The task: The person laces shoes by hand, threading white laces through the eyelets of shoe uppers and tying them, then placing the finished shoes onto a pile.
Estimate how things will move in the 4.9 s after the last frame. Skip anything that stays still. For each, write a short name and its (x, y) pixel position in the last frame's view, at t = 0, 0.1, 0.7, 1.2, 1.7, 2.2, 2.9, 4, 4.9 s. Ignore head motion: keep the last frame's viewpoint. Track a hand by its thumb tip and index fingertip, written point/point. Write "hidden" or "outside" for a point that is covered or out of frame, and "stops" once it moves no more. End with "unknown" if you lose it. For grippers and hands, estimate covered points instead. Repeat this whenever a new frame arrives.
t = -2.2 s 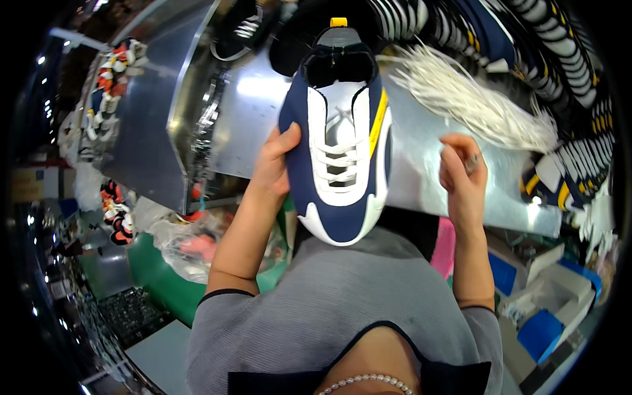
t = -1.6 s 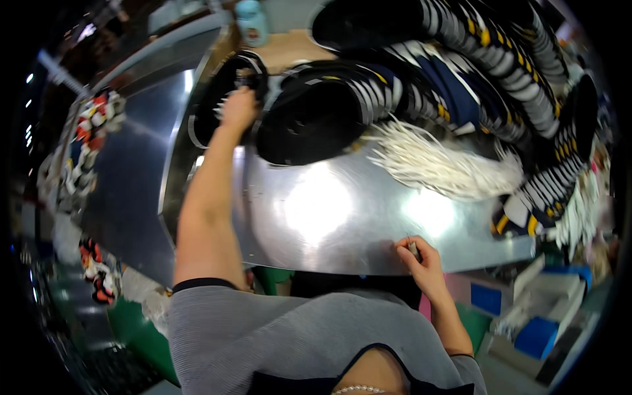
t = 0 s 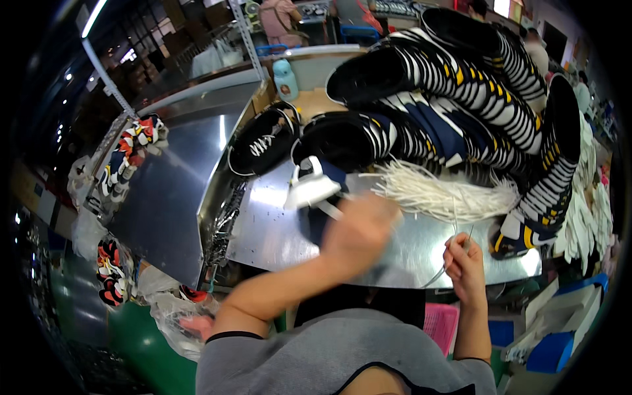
navy and white shoe upper: (326, 222) (364, 233) (371, 229) (361, 235) (361, 258) (369, 237) (366, 240) (348, 241) (365, 214)
navy and white shoe upper: (314, 186) (317, 206) (309, 224) (306, 186) (291, 199) stops
white shoelace: (454, 232) (440, 254) (371, 240) (396, 258) (392, 264) (385, 256) (383, 251) (380, 267) (385, 232)
small lacing hook tool: hidden (475, 253) (432, 244) (405, 238) (403, 240) (406, 246) (399, 249) (411, 233) (401, 242)
left hand: (381, 225)/(389, 206) (411, 258)/(419, 234) (279, 213)/(271, 192) (294, 190)/(289, 173) (382, 230)/(374, 254) (376, 231)/(386, 240) (377, 239)/(379, 235) (364, 248)/(366, 241) (371, 244)/(373, 234)
right hand: (453, 243)/(451, 246) (462, 260)/(459, 263) (369, 244)/(373, 240) (391, 234)/(389, 235) (392, 237)/(390, 236) (390, 242)/(397, 237) (389, 250)/(395, 242) (391, 240)/(404, 224) (384, 239)/(386, 240)

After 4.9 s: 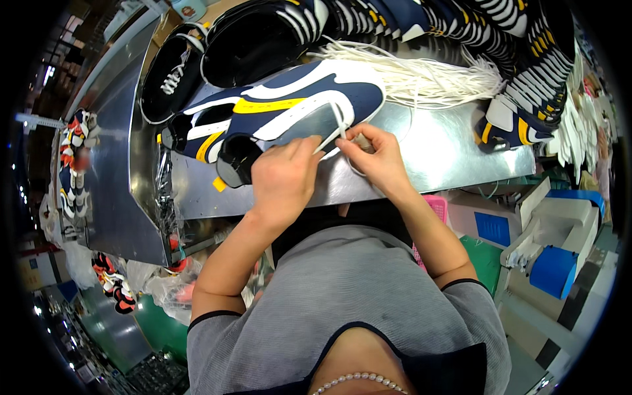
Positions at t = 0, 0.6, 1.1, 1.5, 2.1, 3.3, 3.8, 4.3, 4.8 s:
navy and white shoe upper: (301, 118) (333, 133) (319, 144) (326, 148) (333, 152) (327, 165) (330, 170) (337, 170) (341, 151)
white shoelace: (339, 133) (370, 174) (360, 160) (369, 159) (359, 144) (359, 193) (360, 198) (359, 189) (249, 144)
small lacing hook tool: (362, 143) (420, 221) (370, 138) (390, 164) hidden (409, 144) (411, 148) (413, 147) (418, 139)
left hand: (320, 155)/(319, 142) (327, 156)/(325, 140) (348, 160)/(342, 149) (344, 154)/(333, 155) (344, 172)/(348, 159) (332, 158)/(332, 154) (348, 180)/(345, 180) (338, 173)/(336, 170) (143, 136)/(141, 137)
right hand: (337, 144)/(341, 144) (396, 227)/(396, 220) (347, 137)/(353, 133) (374, 159)/(380, 157) (359, 172)/(364, 160) (382, 145)/(396, 135) (381, 151)/(396, 140) (387, 148)/(395, 141) (394, 138)/(399, 133)

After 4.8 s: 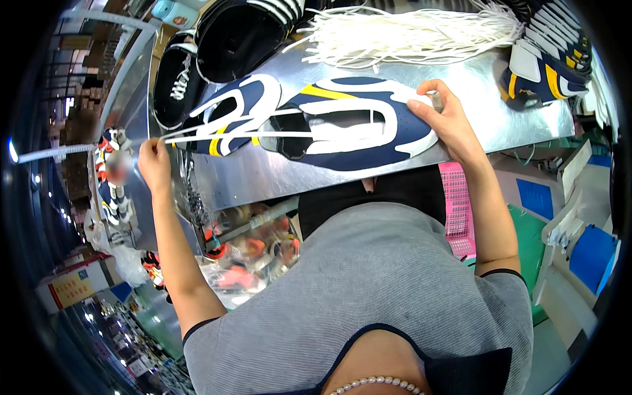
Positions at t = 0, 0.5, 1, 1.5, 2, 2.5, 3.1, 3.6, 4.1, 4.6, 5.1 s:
navy and white shoe upper: (351, 123) (345, 110) (352, 116) (353, 116) (350, 111) (356, 109) (350, 121) (351, 122) (353, 129) (352, 132) (354, 125)
white shoelace: (267, 126) (327, 103) (352, 119) (313, 104) (290, 98) (388, 129) (387, 149) (383, 142) (363, 151) (379, 147) (335, 114)
small lacing hook tool: (436, 102) (421, 95) (410, 116) (410, 110) (411, 104) (412, 98) (392, 117) hidden hidden hidden hidden
left hand: (162, 138)/(161, 139) (297, 110)/(293, 108) (331, 112)/(329, 116) (235, 101)/(247, 98) (188, 127)/(192, 119) (356, 102)/(355, 92) (365, 115)/(359, 106) (365, 116)/(357, 104) (359, 127)/(363, 125) (366, 124)/(357, 106) (260, 143)/(255, 127)
right hand: (407, 103)/(415, 96) (405, 97)/(420, 86) (391, 115)/(396, 93) (399, 77)/(400, 67) (396, 76)/(397, 71) (386, 95)/(384, 98) (374, 123)/(383, 94) (387, 117)/(393, 117) (368, 123)/(375, 104) (370, 96)/(371, 88) (381, 77)/(387, 70)

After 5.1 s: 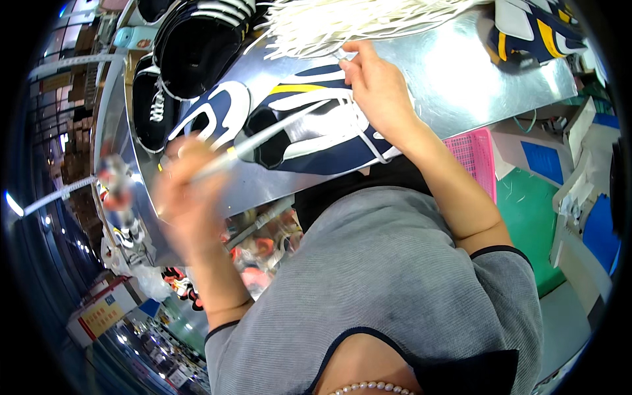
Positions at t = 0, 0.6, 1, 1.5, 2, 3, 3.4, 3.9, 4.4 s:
navy and white shoe upper: (324, 120) (323, 121) (310, 122) (311, 125) (311, 139) (308, 144) (309, 142) (319, 131) (298, 92)
white shoelace: (291, 120) (345, 120) (331, 117) (331, 129) (332, 144) (340, 150) (327, 143) (343, 127) (343, 127)
small lacing hook tool: hidden (360, 142) (341, 138) (319, 142) (340, 101) hidden hidden hidden hidden
left hand: (223, 170)/(212, 157) (325, 141)/(305, 123) (329, 149)/(316, 138) (324, 158)/(310, 157) (331, 172)/(320, 167) (312, 136)/(287, 114) (307, 143)/(290, 113) (294, 146)/(266, 118) (316, 112)/(303, 108)
right hand: (342, 61)/(348, 52) (359, 147)/(359, 130) (340, 144)/(347, 129) (313, 148)/(306, 138) (318, 115)/(308, 104) (336, 140)/(344, 128) (325, 131)/(328, 114) (367, 115)/(381, 106) (379, 203)/(383, 195)

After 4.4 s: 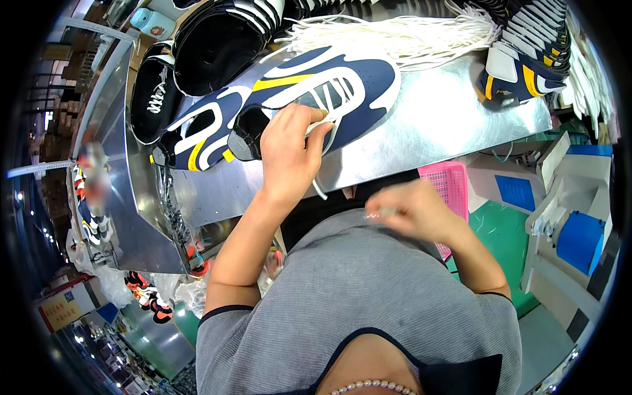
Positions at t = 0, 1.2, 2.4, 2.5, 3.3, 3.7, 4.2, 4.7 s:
navy and white shoe upper: (316, 104) (325, 125) (327, 130) (325, 130) (337, 145) (320, 147) stops
white shoelace: (331, 107) (346, 125) (351, 133) (353, 144) (370, 136) (344, 144) (347, 145) (345, 152)
small lacing hook tool: hidden (373, 126) (413, 144) (415, 145) (378, 120) (357, 107) hidden hidden
left hand: (329, 124)/(318, 119) (334, 149)/(331, 132) (341, 153)/(335, 149) (337, 156)/(331, 152) (342, 172)/(340, 158) (326, 133)/(307, 112) (330, 140)/(312, 117) (325, 145)/(314, 118)
right hand: (375, 213)/(378, 206) (352, 127)/(356, 117) (375, 150)/(383, 141) (405, 152)/(409, 142) (423, 22)/(419, 9) (335, 123)/(337, 113) (358, 135)/(363, 130) (357, 134)/(356, 121)

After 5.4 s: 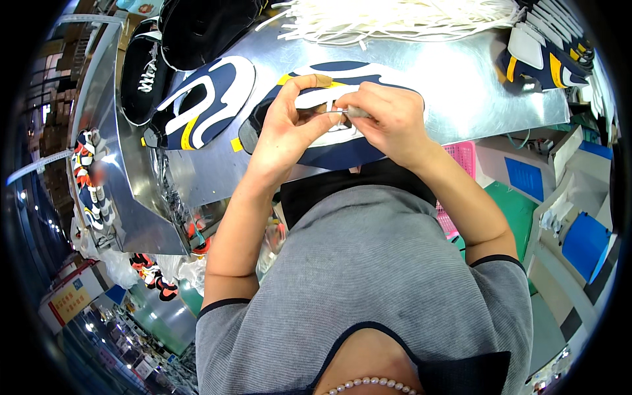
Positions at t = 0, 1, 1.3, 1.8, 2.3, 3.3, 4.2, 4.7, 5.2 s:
navy and white shoe upper: (331, 114) (322, 106) (321, 105) (325, 101) (332, 116) (325, 127) (137, 86) (142, 77) (142, 77)
navy and white shoe upper: (200, 104) (200, 104) (200, 104) (200, 104) (200, 104) (200, 104) (200, 104) (200, 105) (275, 132)
white shoelace: (338, 114) (347, 100) (342, 94) (347, 94) (359, 113) (359, 113) (134, 95) (143, 80) (143, 80)
small lacing hook tool: (355, 113) (378, 115) (367, 112) (347, 128) (365, 60) (368, 61) (383, 105) hidden hidden
left hand: (337, 111)/(326, 82) (325, 138)/(316, 118) (334, 130)/(318, 117) (339, 141)/(332, 127) (339, 150)/(326, 117) (291, 163)/(306, 143) (161, 45)/(144, 49) (202, 124)/(187, 111) (270, 128)/(266, 149)
right hand: (352, 117)/(345, 108) (344, 119)/(349, 122) (343, 112)/(349, 107) (348, 127)/(356, 127) (364, 67)/(361, 66) (370, 69)/(368, 65) (362, 104)/(366, 99) outside unknown

